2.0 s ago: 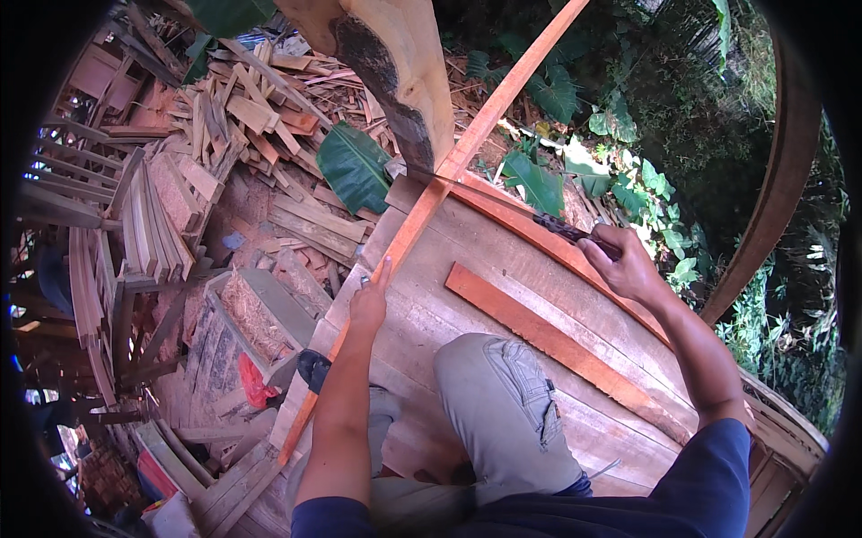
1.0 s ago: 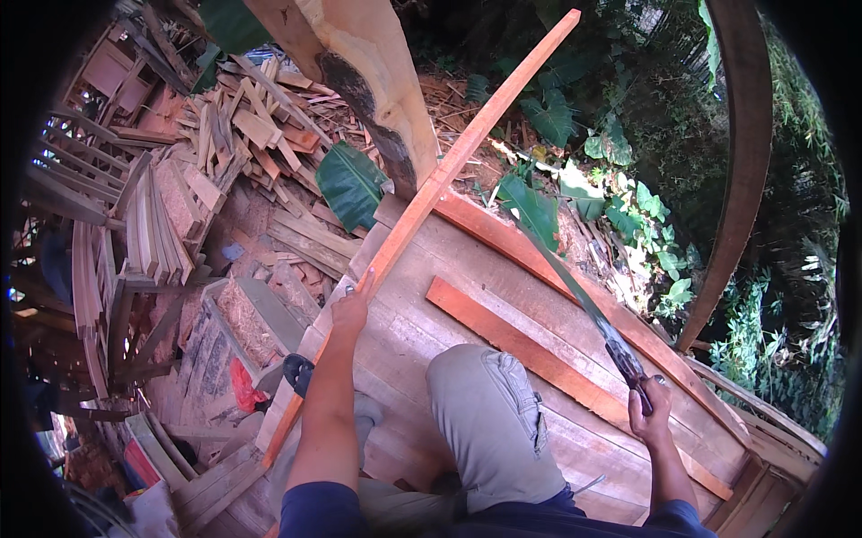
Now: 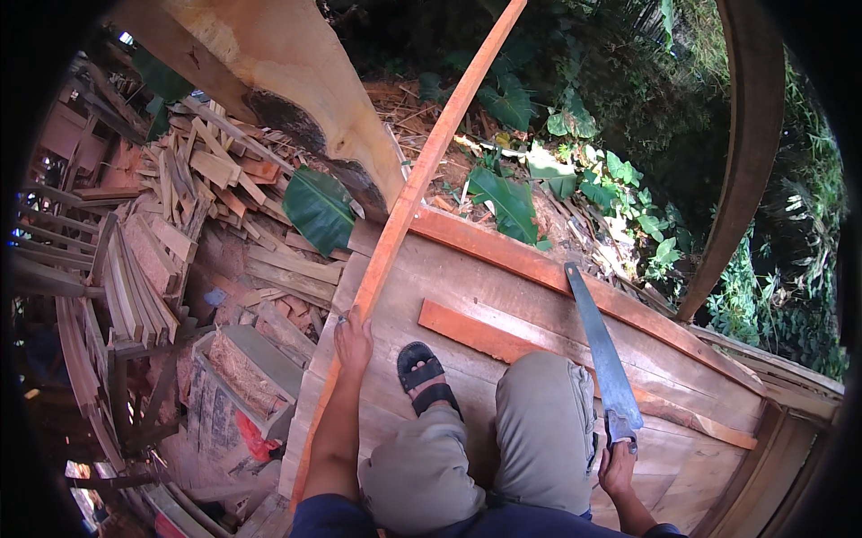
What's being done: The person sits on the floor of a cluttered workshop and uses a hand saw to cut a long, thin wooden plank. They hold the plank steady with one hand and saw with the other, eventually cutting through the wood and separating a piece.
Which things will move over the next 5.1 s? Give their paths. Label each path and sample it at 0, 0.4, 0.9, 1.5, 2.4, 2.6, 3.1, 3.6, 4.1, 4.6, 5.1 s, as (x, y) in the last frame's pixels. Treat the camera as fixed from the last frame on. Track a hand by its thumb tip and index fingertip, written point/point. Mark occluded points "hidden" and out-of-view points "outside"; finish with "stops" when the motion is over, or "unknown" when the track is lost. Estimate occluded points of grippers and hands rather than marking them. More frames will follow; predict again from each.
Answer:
long thin orange wooden plank: (389, 243) (393, 228) (384, 242) (375, 335) (401, 316) (412, 279) (370, 268) (450, 296) (453, 266) (321, 303) (390, 327)
hand saw with dark handle: (606, 363) (654, 428) (654, 450) (656, 445) (658, 437) stops
left hand: (370, 322)/(352, 302) (371, 319)/(352, 304) (363, 317)/(351, 299) (393, 321)/(384, 303) (383, 337)/(383, 312) (331, 338)/(333, 316) (293, 351)/(264, 338) (280, 315)/(288, 304) (251, 305)/(258, 297) (290, 300)/(296, 294) (227, 294)/(231, 288)
right hand: (607, 452)/(614, 446) (612, 501)/(622, 498) (615, 462)/(613, 470) (619, 296)/(622, 291) (529, 195)/(522, 204) (504, 211)/(492, 227) (413, 241)/(401, 264) (375, 371)/(367, 347) (508, 273)/(519, 242) (532, 302)/(539, 276) (504, 356)/(510, 332)

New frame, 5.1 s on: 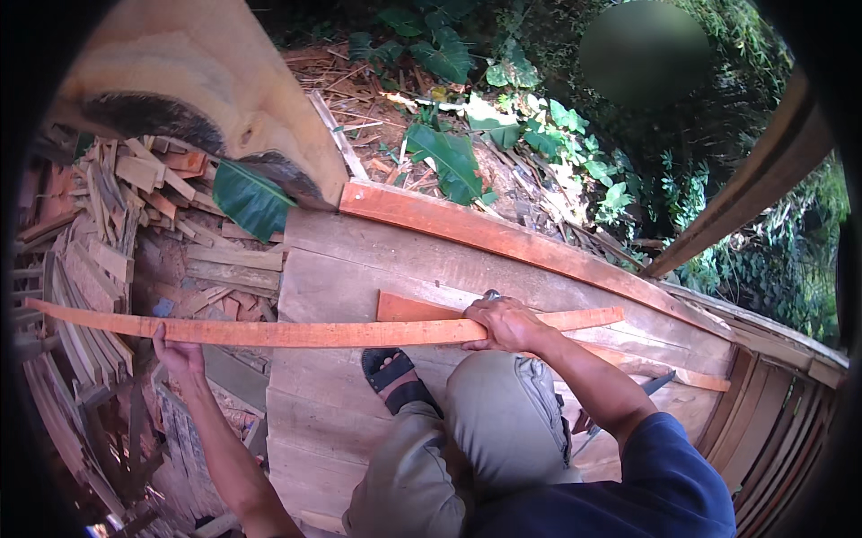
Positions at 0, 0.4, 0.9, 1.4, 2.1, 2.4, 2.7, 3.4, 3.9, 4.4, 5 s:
long thin orange wooden plank: (343, 334) (377, 332) (400, 311) (483, 324) (523, 328) (517, 329) (513, 330) (503, 316) (529, 306) (544, 309) (491, 275)
hand saw with dark handle: (646, 389) (646, 389) (646, 389) (646, 389) (646, 389) (646, 389) (646, 389) (650, 400) (673, 394) (694, 399) (671, 402)
left hand: (164, 326)/(167, 316) (270, 316)/(275, 300) (443, 339)/(442, 325) (383, 298)/(378, 271) (459, 328)/(452, 307) (461, 329)/(454, 310) (438, 327)/(431, 308) (399, 307)/(393, 284) (454, 300)/(450, 280) (491, 306)/(499, 292) (485, 284)/(495, 269)
right hand: (474, 348)/(477, 319) (532, 349)/(527, 307) (538, 362)/(552, 340) (592, 378)/(602, 360) (628, 375)/(640, 365) (584, 407)/(589, 403) (600, 357)/(591, 355) (555, 437)/(569, 436) (568, 423)/(582, 417) (600, 426)/(596, 430) (576, 420)/(573, 427)

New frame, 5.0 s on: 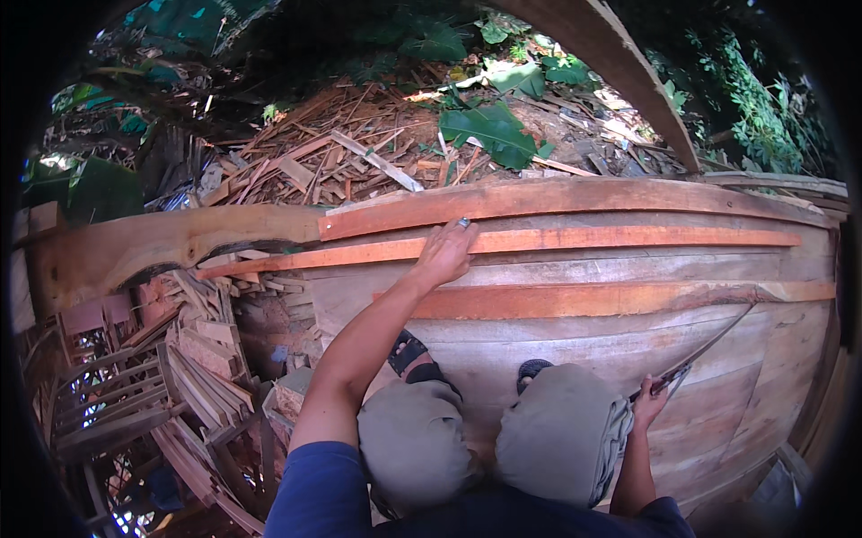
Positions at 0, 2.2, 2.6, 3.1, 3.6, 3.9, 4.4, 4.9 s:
long thin orange wooden plank: (465, 243) (463, 297) (440, 289) (400, 307) (370, 285) (331, 309) (343, 330) (327, 336)
hand saw with dark handle: (694, 356) (590, 388) (598, 361) (651, 346) (537, 260) (480, 290) (369, 353) (354, 362)
left hand: (463, 255)/(465, 236) (240, 387)/(241, 383) (252, 409)/(250, 399) (364, 352)/(354, 335) (352, 327)/(339, 312) (315, 358)/(301, 346) (341, 364)/(327, 356) (334, 358)/(319, 352)
right hand: (648, 374)/(647, 382) (579, 456)/(586, 467) (602, 467)/(609, 476) (662, 478)/(668, 486) (609, 400)/(639, 389) (534, 408)/(571, 375) (397, 423)/(409, 414) (395, 424)/(400, 420)

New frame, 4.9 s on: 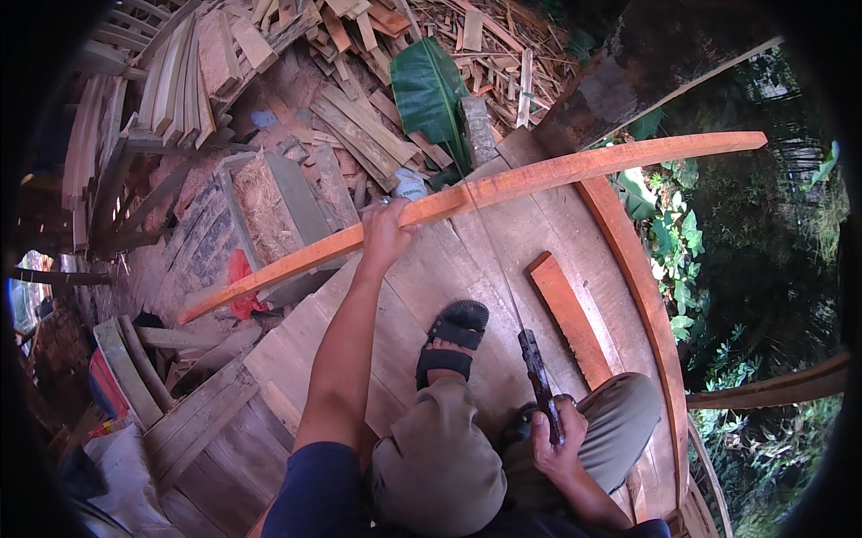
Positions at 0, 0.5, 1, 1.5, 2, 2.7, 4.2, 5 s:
hand saw with dark handle: (512, 299) (501, 304) (497, 312) (487, 313) (495, 330) (471, 270) (493, 334) (458, 237)
right hand: (534, 413)/(546, 415) (530, 414)/(541, 423) (523, 422)/(533, 429) (501, 427)/(521, 435) (509, 437)/(525, 450) (493, 376)/(509, 395) (504, 419)/(512, 430) (479, 325)/(491, 342)

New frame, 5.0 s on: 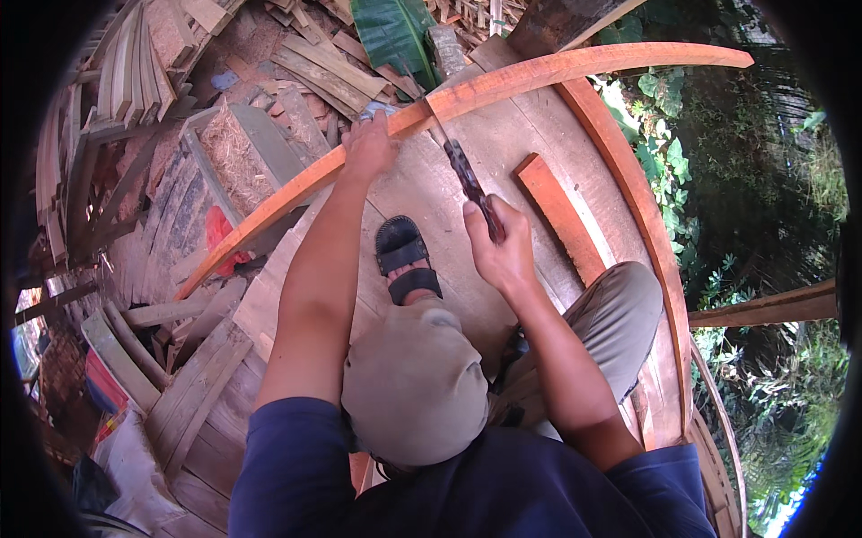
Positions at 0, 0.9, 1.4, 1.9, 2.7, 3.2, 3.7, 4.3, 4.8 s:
hand saw with dark handle: (442, 132) (446, 133) (498, 247) (474, 196) (494, 239) (489, 231) (463, 164) (441, 126) (464, 179)
left hand: (398, 146)/(385, 124) (407, 145)/(391, 120) (422, 133)/(406, 114) (422, 130)/(407, 112) (421, 137)/(404, 118) (425, 135)/(410, 118) (424, 132)/(409, 113) (421, 135)/(409, 110) (419, 135)/(404, 116)
right hand: (475, 222)/(489, 242) (470, 210)/(485, 233) (521, 333)/(528, 347) (499, 281)/(503, 294) (516, 324)/(517, 332) (514, 314)/(520, 330) (499, 254)/(508, 276) (474, 208)/(486, 229) (490, 266)/(498, 280)

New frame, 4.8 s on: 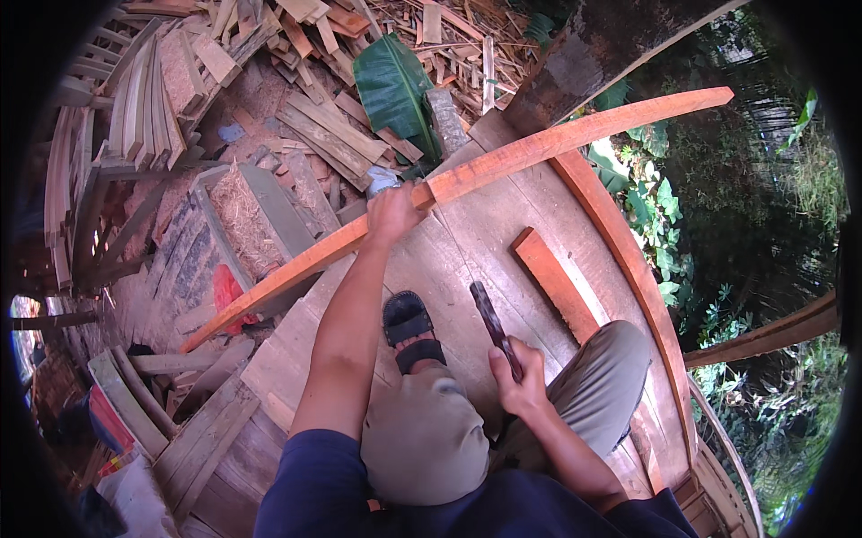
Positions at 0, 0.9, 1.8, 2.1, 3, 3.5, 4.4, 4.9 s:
long thin orange wooden plank: (415, 196) (418, 198) (418, 196) (425, 193) (425, 195) (421, 209) (413, 207) (378, 202)
hand saw with dark handle: (466, 264) (479, 291) (486, 305) (445, 198) (443, 206) (460, 273) (463, 284) (446, 328)
left hand: (424, 214)/(410, 194) (425, 214)/(409, 193) (425, 215)/(409, 193) (432, 201)/(415, 182) (431, 207)/(414, 186) (427, 228)/(412, 208) (414, 231)/(399, 209) (378, 223)/(365, 200)
right hand: (491, 343)/(498, 354) (500, 364)/(504, 374) (503, 373)/(507, 383) (463, 249)/(475, 267) (468, 271)/(482, 291) (485, 355)/(493, 366) (495, 381)/(507, 394) (484, 435)/(500, 443)

